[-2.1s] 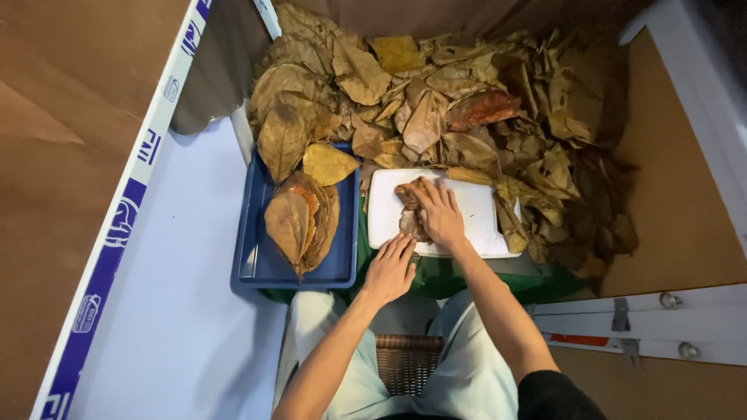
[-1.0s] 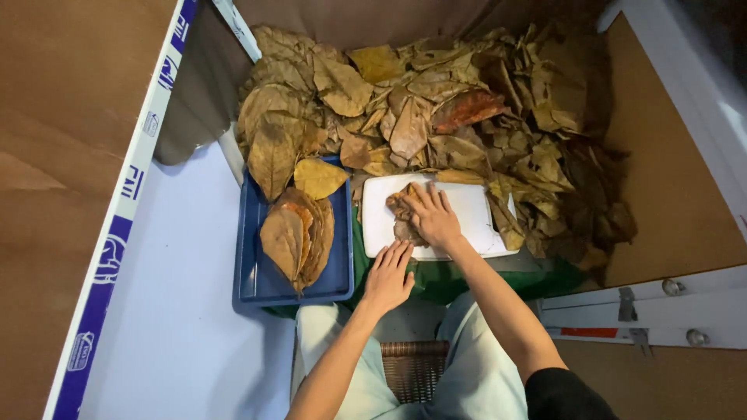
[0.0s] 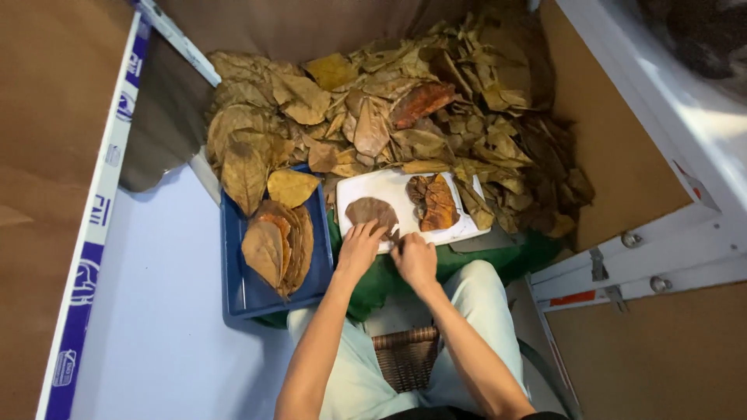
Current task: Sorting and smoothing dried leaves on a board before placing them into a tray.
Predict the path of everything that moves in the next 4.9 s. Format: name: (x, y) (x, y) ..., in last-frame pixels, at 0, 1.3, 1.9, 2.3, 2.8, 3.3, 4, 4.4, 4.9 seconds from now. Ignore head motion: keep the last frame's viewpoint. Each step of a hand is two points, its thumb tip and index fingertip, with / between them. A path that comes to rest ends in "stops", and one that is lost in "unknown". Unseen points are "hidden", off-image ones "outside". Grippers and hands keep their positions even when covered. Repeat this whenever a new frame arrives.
crumpled orange-brown cloth: (433, 202) (409, 191) (382, 198) (415, 181) (441, 196) (441, 196) (431, 188) (409, 205) (375, 215)
torn brown leaf: (372, 217) (371, 234) (367, 237) (369, 235) (374, 237) (365, 215) (377, 224) (377, 226) (369, 234)
left hand: (376, 241)/(385, 230) (385, 249)/(386, 231) (383, 247)/(385, 228) (382, 248)/(384, 230) (374, 245)/(353, 217) (364, 230)/(367, 225) (376, 248)/(384, 233) (388, 255)/(384, 239) (388, 260)/(380, 245)
right hand: (394, 250)/(404, 246) (414, 218)/(409, 186) (393, 212)/(379, 198) (424, 189)/(420, 176) (398, 232)/(388, 212) (411, 212)/(396, 209) (430, 214)/(422, 193) (416, 226)/(415, 207) (382, 226)/(370, 211)

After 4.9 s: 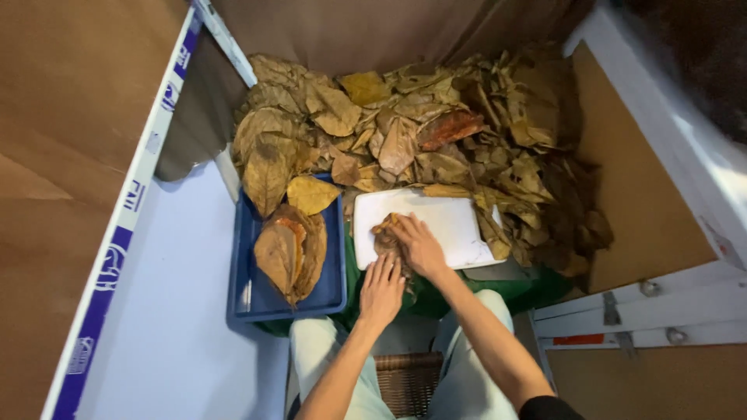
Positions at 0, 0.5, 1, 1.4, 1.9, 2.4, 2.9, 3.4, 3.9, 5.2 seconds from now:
crumpled orange-brown cloth: (392, 231) (426, 205) (387, 243) (380, 227) (400, 220) (402, 230) (414, 225) (423, 206) (401, 235) (431, 230)
torn brown leaf: (389, 249) (392, 241) (396, 235) (385, 247) (389, 243) (390, 243) (393, 244) stops
right hand: (401, 242)/(390, 226) (437, 216)/(429, 201) (397, 263)/(387, 254) (384, 244)/(371, 231) (406, 240)/(394, 223) (396, 232)/(389, 227) (415, 244)/(409, 225) (426, 221)/(422, 203) (406, 254)/(394, 238) (434, 249)/(424, 233)

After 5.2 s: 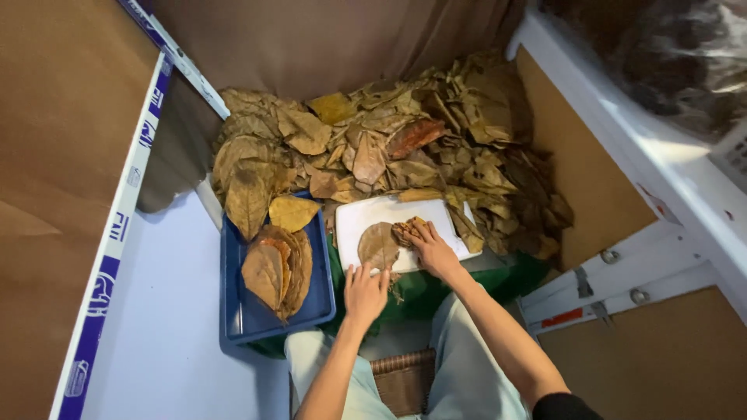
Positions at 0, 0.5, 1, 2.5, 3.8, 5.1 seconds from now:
crumpled orange-brown cloth: (410, 232) (371, 239) (392, 245) (437, 226) stops
torn brown leaf: (378, 246) (376, 247) (375, 247) (330, 259) (279, 250) (272, 260)
left hand: (388, 273)/(382, 278) (385, 280)/(373, 263) (391, 273)/(379, 260) (323, 281)/(316, 270) (281, 276)/(277, 255) (273, 263)/(267, 255)
right hand: (414, 249)/(403, 236) (374, 254)/(363, 243) (401, 261)/(392, 247) (335, 274)/(333, 268) (299, 290)/(285, 271) (307, 217)/(307, 213)

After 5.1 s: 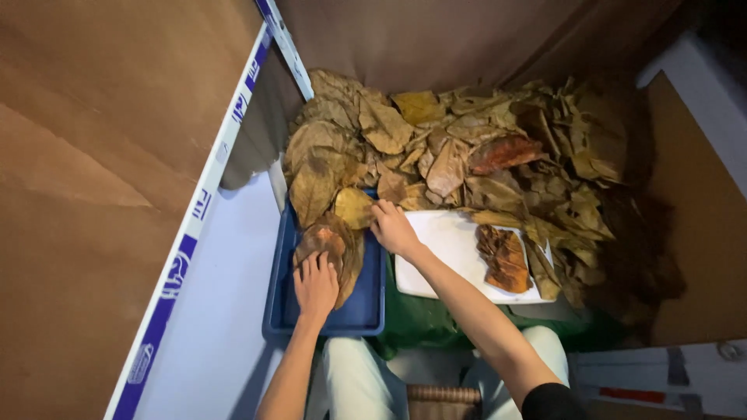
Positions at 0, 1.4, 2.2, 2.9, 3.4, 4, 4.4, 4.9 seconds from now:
crumpled orange-brown cloth: (503, 258) (503, 258) (503, 258) (503, 258) (503, 258) (503, 258) (503, 258) (469, 231)
torn brown leaf: (320, 251) (304, 249) stops
tan oval leaf: (313, 190) (415, 232) (439, 269) (343, 215) (360, 227) (415, 238) (419, 237) (428, 233)
reddish-brown leaf: hidden (417, 239) (440, 271) (354, 210) (358, 167) (365, 194) stops
left hand: (331, 264)/(325, 253) (405, 249)/(375, 231) (438, 256)/(429, 254) (340, 208)/(334, 196) (359, 232)/(351, 220) (402, 240)/(393, 226) (429, 263)/(427, 247) (431, 260)/(431, 246)
right hand: (373, 223)/(374, 218) (426, 237)/(425, 239) (443, 262)/(448, 255) (353, 199)/(352, 197) (384, 181)/(387, 178) (432, 236)/(439, 231) (442, 236)/(446, 214) (468, 254)/(465, 231)

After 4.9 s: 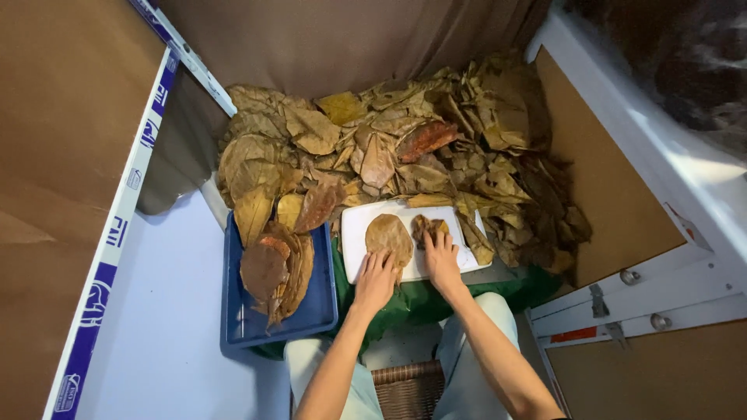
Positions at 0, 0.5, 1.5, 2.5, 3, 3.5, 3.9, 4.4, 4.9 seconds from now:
crumpled orange-brown cloth: (431, 231) (391, 253) (407, 253) (378, 233) (382, 245) (400, 277) (394, 261) (390, 290) (395, 310)
tan oval leaf: (389, 241) (386, 246) (387, 256) (381, 261) (384, 261) (390, 257) (389, 255) (390, 259) (388, 265)
left hand: (396, 269)/(395, 254) (394, 289)/(372, 254) (402, 290)/(385, 261) (398, 294)/(369, 255) (398, 293)/(369, 256) (393, 265)/(389, 251) (386, 249)/(388, 241) (386, 263)/(386, 245) (389, 272)/(384, 249)
right hand: (433, 255)/(426, 233) (388, 277)/(376, 258) (413, 271)/(400, 256) (378, 246)/(366, 230) (383, 265)/(368, 254) (395, 292)/(383, 284) (382, 268)/(375, 259) (384, 304)/(376, 295) (399, 319)/(387, 313)

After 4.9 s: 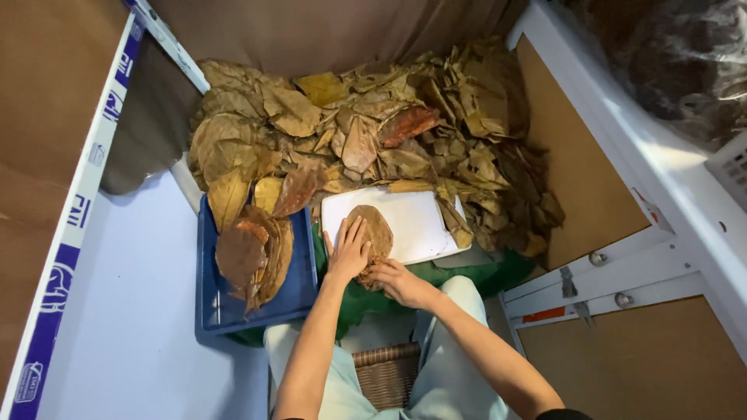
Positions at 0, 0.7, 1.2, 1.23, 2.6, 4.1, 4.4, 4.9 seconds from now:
crumpled orange-brown cloth: (376, 275) (366, 209) (377, 259) (379, 261) (355, 202) (368, 204) (370, 216) (371, 247)
left hand: (369, 240)/(365, 220) (356, 233)/(360, 217) (373, 235)/(358, 211) (373, 236)/(358, 212) (381, 258)/(359, 231) (377, 283)/(359, 260) (377, 286)/(359, 260) (373, 290)/(361, 266)
right hand: (379, 281)/(369, 276) (364, 231)/(360, 211) (378, 278)/(373, 263) (379, 279)/(375, 266) (359, 220)/(346, 204) (370, 221)/(358, 207) (376, 236)/(360, 222) (376, 264)/(365, 251)

